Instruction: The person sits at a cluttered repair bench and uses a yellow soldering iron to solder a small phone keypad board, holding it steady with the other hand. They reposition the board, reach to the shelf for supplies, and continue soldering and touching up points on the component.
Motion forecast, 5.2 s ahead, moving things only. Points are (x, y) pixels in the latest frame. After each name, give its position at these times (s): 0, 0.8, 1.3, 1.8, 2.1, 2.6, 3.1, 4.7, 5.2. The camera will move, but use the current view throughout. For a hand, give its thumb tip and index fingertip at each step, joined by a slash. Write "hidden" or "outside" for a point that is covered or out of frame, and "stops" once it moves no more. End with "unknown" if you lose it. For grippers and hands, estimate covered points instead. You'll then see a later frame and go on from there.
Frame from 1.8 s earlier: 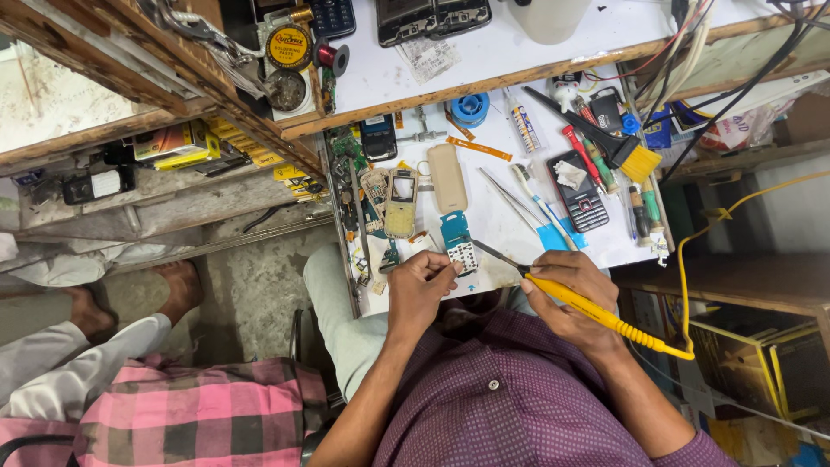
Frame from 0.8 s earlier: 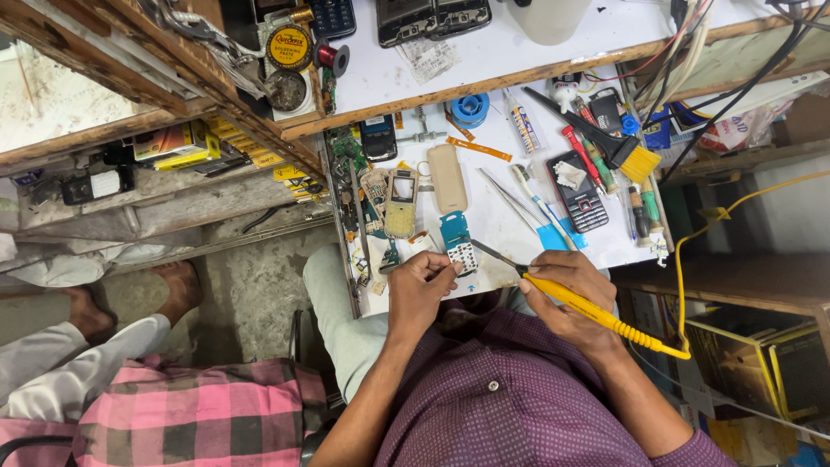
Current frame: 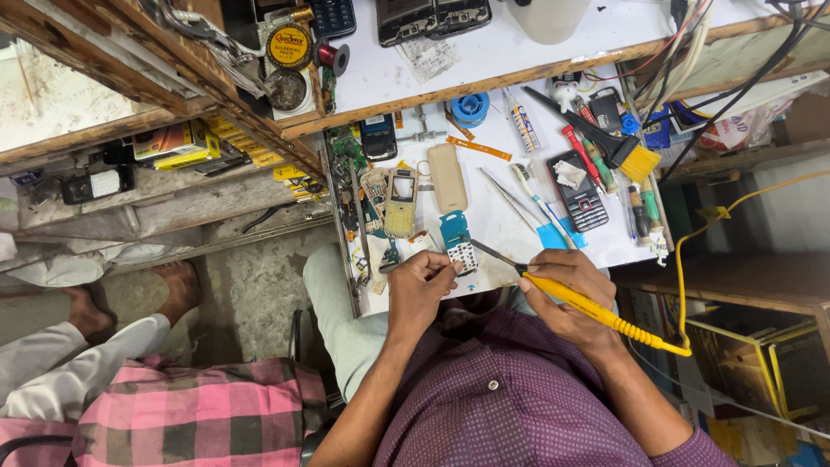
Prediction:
yellow soldering iron: (569, 296) (565, 299) (563, 298) (560, 297) (559, 297) (558, 297) (554, 298) (546, 297) (541, 298)
teal phone keypad circuit board: (458, 243) (455, 243) (453, 243) (451, 242) (451, 242) (451, 243) (448, 244) hidden (438, 245)
right hand: (521, 278)/(534, 270) (517, 280)/(530, 272) (514, 279)/(527, 272) (510, 278)/(523, 269) (509, 278)/(522, 270) (508, 280)/(521, 271) (505, 281)/(517, 272) (496, 280)/(509, 271) (491, 280)/(502, 272)

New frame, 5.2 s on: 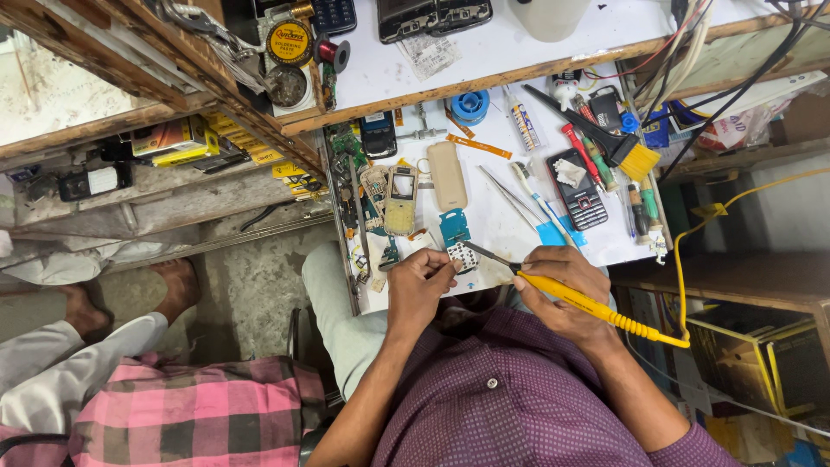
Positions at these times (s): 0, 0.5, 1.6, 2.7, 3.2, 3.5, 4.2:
yellow soldering iron: (567, 293) (564, 293) (552, 294) (543, 294) (537, 296) (535, 296) (524, 296)
teal phone keypad circuit board: (456, 241) (456, 241) (448, 241) (443, 241) (438, 243) (437, 244) (430, 244)
left hand: (457, 262)/(453, 265) (456, 263)/(453, 264) (448, 263)/(445, 265) (443, 264)/(440, 266) (438, 265)/(435, 268) (437, 265)/(435, 267) (430, 265)/(427, 267)
right hand: (515, 276)/(527, 267) (515, 276)/(527, 267) (502, 277)/(513, 268) (494, 279)/(505, 270) (488, 280)/(497, 272) (487, 280)/(496, 271) (476, 280)/(485, 272)

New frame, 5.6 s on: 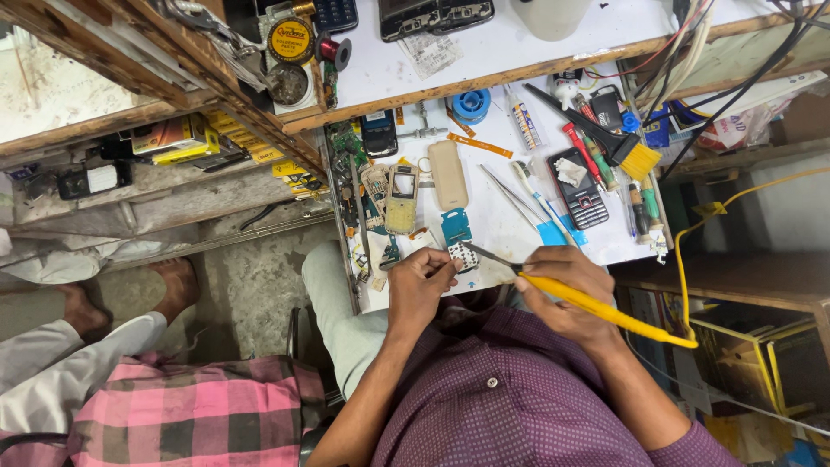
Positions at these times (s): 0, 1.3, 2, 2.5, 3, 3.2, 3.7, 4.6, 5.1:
yellow soldering iron: (568, 294) (553, 344) (559, 343) (543, 357) (538, 361) stops
teal phone keypad circuit board: (459, 240) (435, 299) (441, 298) (453, 300) stops
left hand: (458, 262)/(455, 263) (432, 320)/(433, 314) (437, 316)/(438, 312) (450, 321)/(449, 316) stops
right hand: (521, 277)/(533, 270) (524, 332)/(539, 328) (528, 331)/(547, 329) (510, 341)/(526, 339) (504, 342)/(519, 341) (501, 341)/(516, 340) stops

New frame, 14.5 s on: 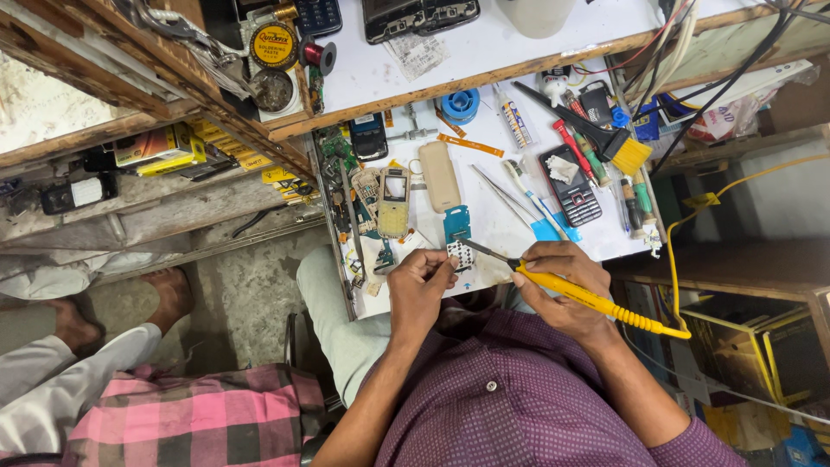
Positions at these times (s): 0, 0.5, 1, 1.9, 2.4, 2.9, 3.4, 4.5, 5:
yellow soldering iron: (567, 288) (567, 288) (636, 268) (659, 258) (657, 257) (654, 259) (656, 259) (643, 255) (637, 255)
teal phone keypad circuit board: (458, 237) (459, 237) (454, 232) (455, 195) (455, 197) (439, 177) (433, 164) stops
left hand: (453, 260)/(452, 259) (453, 260)/(453, 259) (449, 255)/(448, 253) (449, 221)/(453, 221) (450, 223)/(452, 221) (430, 197)/(429, 195) (419, 167)/(412, 163) (429, 255)/(411, 241) (408, 248)/(407, 227)
right hand: (514, 273)/(532, 265) (515, 274)/(532, 266) (589, 252)/(617, 250) (621, 242)/(648, 243) (618, 242)/(648, 238) (614, 240)/(646, 235) (616, 242)/(643, 242) (605, 241)/(631, 241) (602, 244)/(628, 238)

